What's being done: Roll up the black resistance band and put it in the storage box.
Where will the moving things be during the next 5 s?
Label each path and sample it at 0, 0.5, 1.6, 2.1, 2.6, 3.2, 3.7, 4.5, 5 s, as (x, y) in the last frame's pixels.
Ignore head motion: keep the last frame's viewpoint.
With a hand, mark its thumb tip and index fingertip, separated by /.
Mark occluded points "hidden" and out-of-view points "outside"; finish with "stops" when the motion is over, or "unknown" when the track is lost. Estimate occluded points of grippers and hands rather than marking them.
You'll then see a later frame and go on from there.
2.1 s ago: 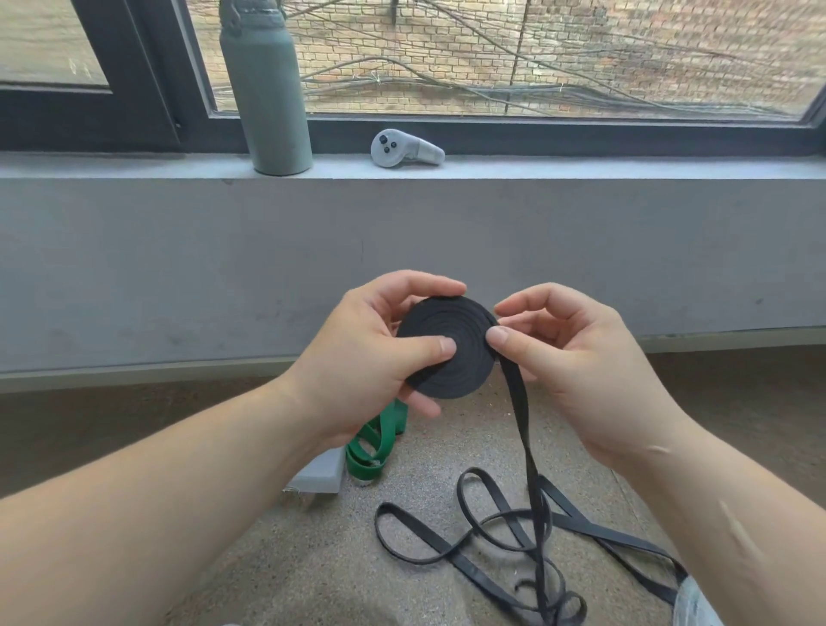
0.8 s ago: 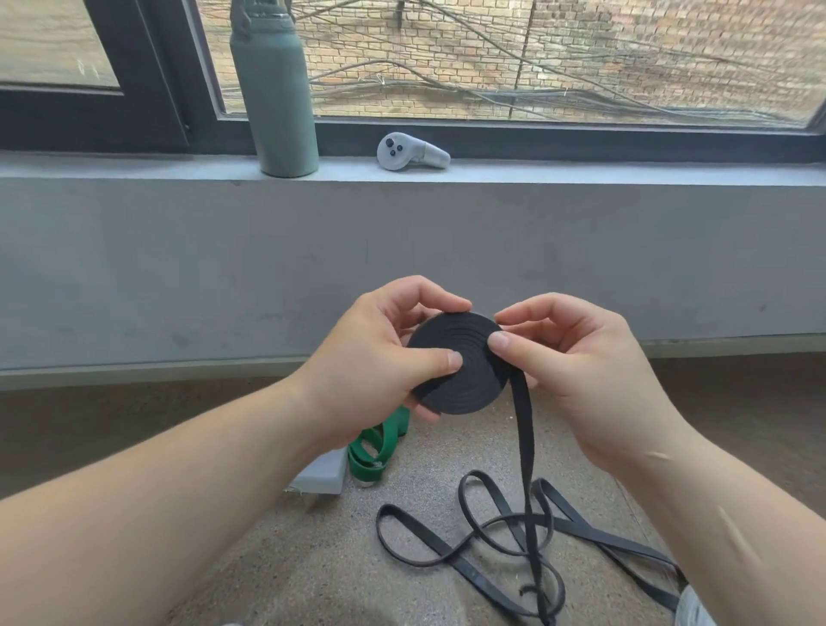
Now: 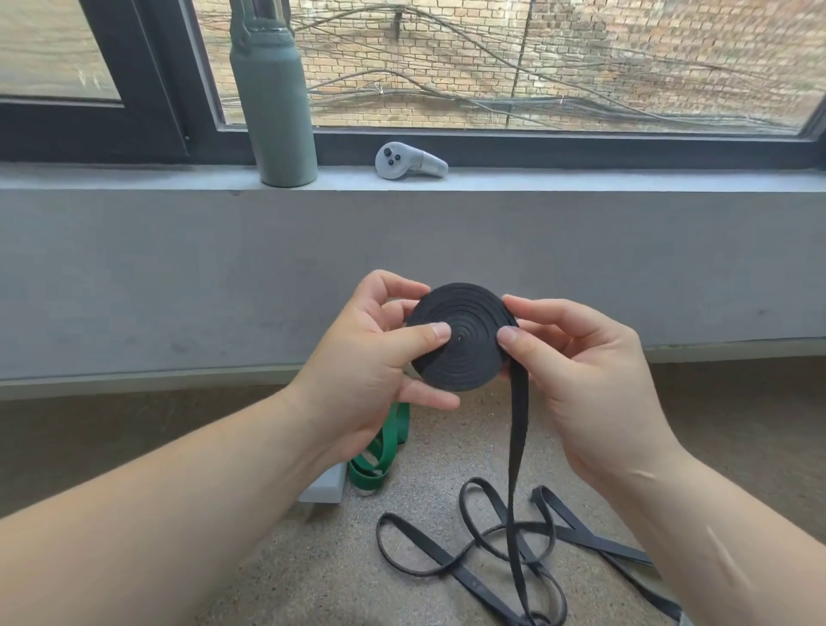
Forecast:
coiled black resistance band: (461, 337) (460, 381) (448, 405) (444, 385) (449, 403) (448, 418) (454, 389) (450, 416) (450, 369)
left hand: (449, 333)/(434, 302) (447, 361)/(473, 331) (447, 395)/(449, 353) (442, 382)/(448, 343) (438, 399)/(458, 358) (441, 400)/(444, 367) (443, 385)/(455, 346) (446, 403)/(467, 370) (437, 361)/(431, 328)
right hand: (503, 333)/(503, 307) (491, 351)/(487, 328) (479, 375)/(463, 360) (476, 369)/(474, 356) (475, 379)/(483, 367) (478, 391)/(472, 375) (489, 366)/(494, 355) (471, 381)/(479, 373) (491, 353)/(489, 333)

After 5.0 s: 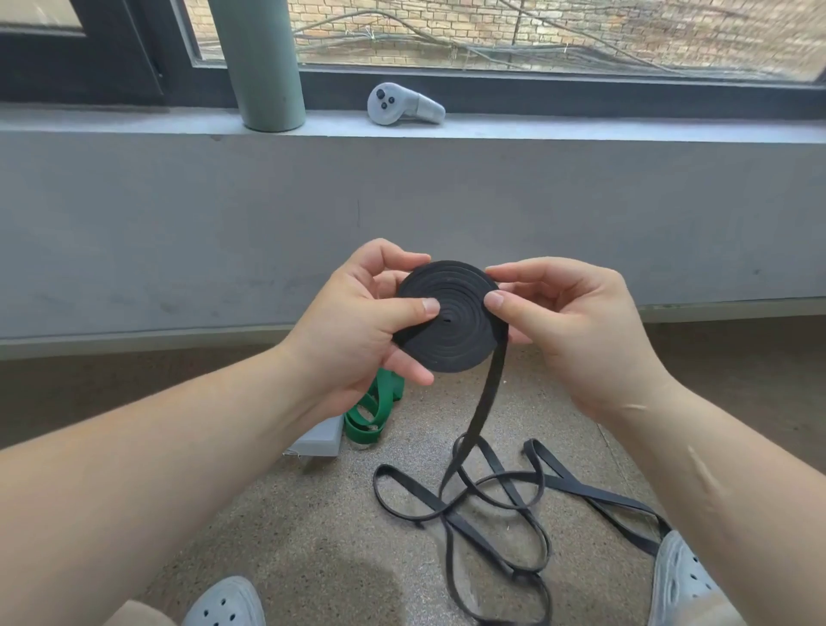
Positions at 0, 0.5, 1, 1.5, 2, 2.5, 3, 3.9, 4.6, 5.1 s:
coiled black resistance band: (448, 316) (444, 357) (437, 308) (447, 339) (450, 334) (452, 313) (444, 333) (453, 318) (462, 316) (449, 295)
left hand: (434, 308)/(428, 273) (443, 339)/(466, 302) (422, 293)/(425, 259) (436, 310)/(420, 296) (449, 325)/(458, 282) (440, 304)/(433, 268) (439, 325)/(458, 276) (444, 319)/(460, 260) (446, 311)/(441, 258) (445, 305)/(441, 238)
right hand: (490, 299)/(488, 279) (476, 325)/(474, 311) (488, 300)/(486, 277) (483, 310)/(478, 290) (483, 305)/(487, 288) (500, 292)/(497, 275) (484, 302)/(487, 285) (495, 299)/(484, 260) (507, 292)/(488, 255) (498, 287)/(498, 261)

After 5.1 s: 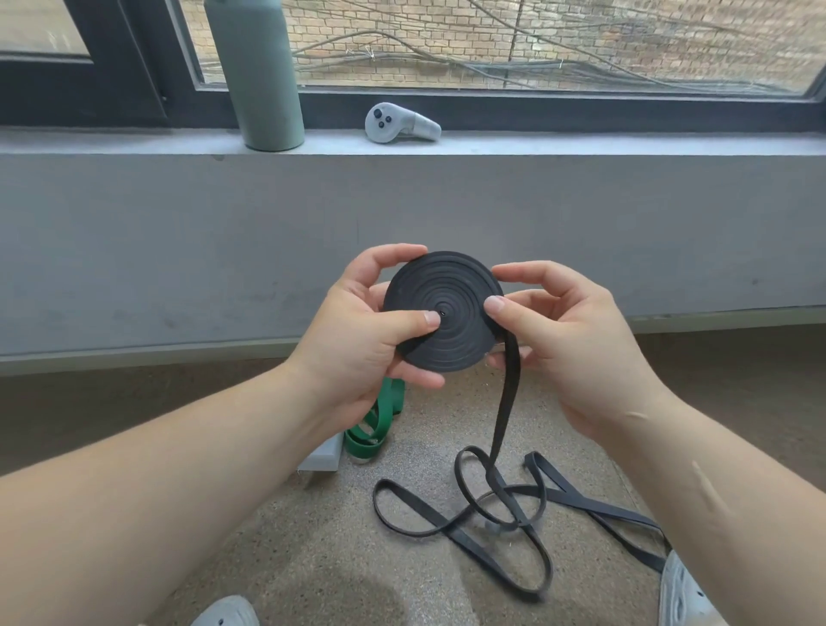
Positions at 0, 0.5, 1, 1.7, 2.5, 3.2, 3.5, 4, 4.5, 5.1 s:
coiled black resistance band: (443, 311) (424, 302) (426, 290) (452, 361) (454, 315) (444, 322) (438, 296) (458, 341) (438, 307) (468, 317)
left hand: (438, 321)/(434, 256) (420, 309)/(418, 244) (422, 295)/(404, 238) (442, 346)/(472, 301) (432, 307)/(435, 268) (423, 299)/(433, 264) (410, 279)/(413, 242) (439, 336)/(456, 278) (420, 301)/(427, 244) (436, 308)/(423, 283)
right hand: (490, 303)/(490, 277) (494, 303)/(493, 286) (475, 300)/(481, 266) (488, 332)/(485, 313) (500, 293)/(502, 267) (488, 305)/(493, 284) (496, 297)/(499, 267) (500, 304)/(487, 284) (502, 299)/(500, 275) (518, 285)/(512, 266)

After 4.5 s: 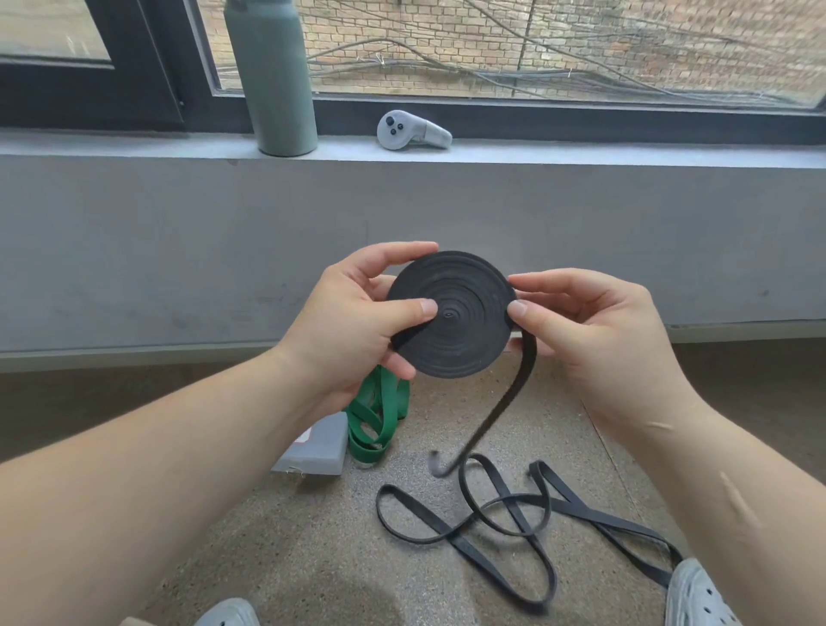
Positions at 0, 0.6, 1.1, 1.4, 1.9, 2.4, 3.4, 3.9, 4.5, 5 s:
coiled black resistance band: (450, 314) (481, 324) (467, 361) (458, 324) (472, 324) (460, 364) (471, 357) (472, 354) (459, 302) (476, 358)
left hand: (433, 307)/(441, 252) (449, 315)/(436, 290) (445, 342)/(481, 296) (435, 316)/(450, 263) (438, 315)/(431, 291) (442, 339)/(467, 301) (441, 320)/(459, 286) (453, 332)/(476, 286) (428, 288)/(435, 245) (447, 322)/(449, 283)
right hand: (514, 307)/(513, 284) (530, 294)/(525, 274) (506, 317)/(503, 299) (517, 302)/(515, 283) (524, 300)/(515, 271) (496, 322)/(496, 301) (511, 318)/(501, 299) (508, 315)/(511, 296) (517, 297)/(522, 264) (513, 324)/(499, 298)

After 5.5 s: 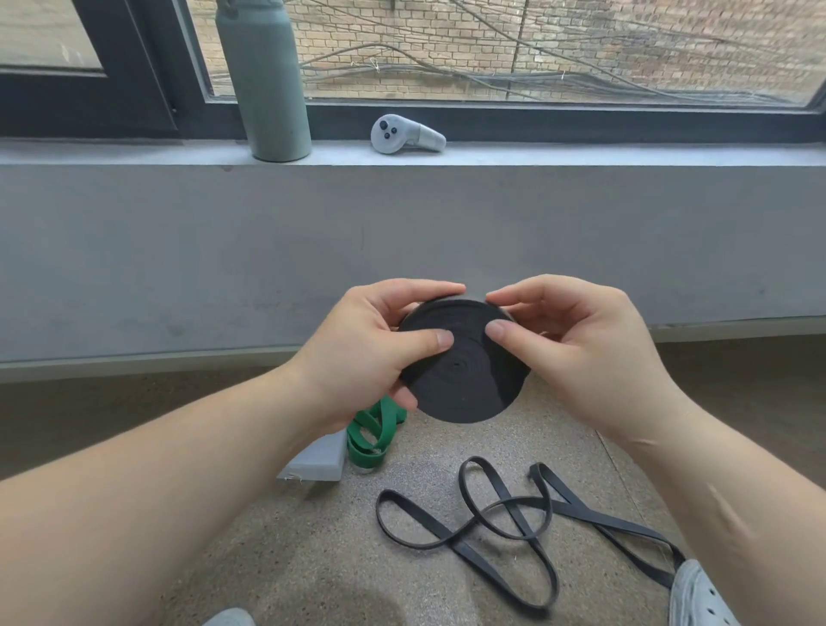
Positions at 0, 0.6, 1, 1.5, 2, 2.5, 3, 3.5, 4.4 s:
coiled black resistance band: (461, 360) (460, 342) (458, 324) (447, 313) (374, 275) (343, 289) (353, 383) (353, 435) (372, 467)
translucent hinged storage box: (315, 456) (315, 456) (315, 456) (315, 456) (315, 456) (315, 456) (315, 456) (310, 449) (319, 474)
left hand: (447, 340)/(466, 295) (447, 318)/(453, 270) (442, 299)/(443, 255) (420, 288)/(424, 263) (330, 242)/(342, 220) (296, 261)/(308, 243) (327, 369)/(324, 355) (294, 459)/(304, 416) (318, 489)/(306, 435)
right hand: (492, 326)/(491, 309) (526, 299)/(527, 292) (513, 292)/(515, 289) (492, 291)/(512, 295) (420, 237)/(428, 240) (375, 264)/(384, 254) (376, 360)/(383, 350) (370, 411)/(373, 402) (390, 446)/(391, 438)

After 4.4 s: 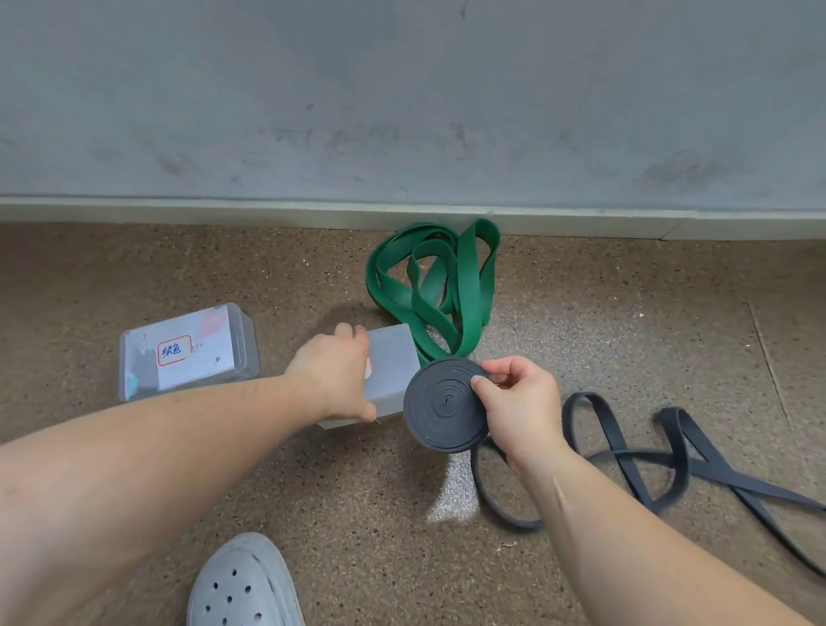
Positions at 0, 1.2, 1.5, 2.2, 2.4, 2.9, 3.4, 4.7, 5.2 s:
coiled black resistance band: (448, 404) (464, 491) (471, 427) (412, 428) (394, 413) (385, 410) (386, 414) stops
translucent hinged storage box: (372, 374) (396, 409) (383, 402) (395, 398) (381, 397) stops
left hand: (371, 414)/(356, 336) (369, 384)/(367, 387) (328, 365)/(336, 318) (344, 444)/(357, 416) (345, 447)/(363, 412) (321, 508)/(365, 437) (324, 529)/(372, 441) (368, 529)/(382, 443) (361, 506)/(376, 438)
right hand: (476, 377)/(479, 368) (474, 452)/(464, 448) (496, 395)/(500, 384) (437, 406)/(437, 401) (417, 398)/(418, 391) (403, 393)/(414, 386) (392, 430)/(418, 408) (426, 471)/(413, 405) (421, 432)/(438, 399)

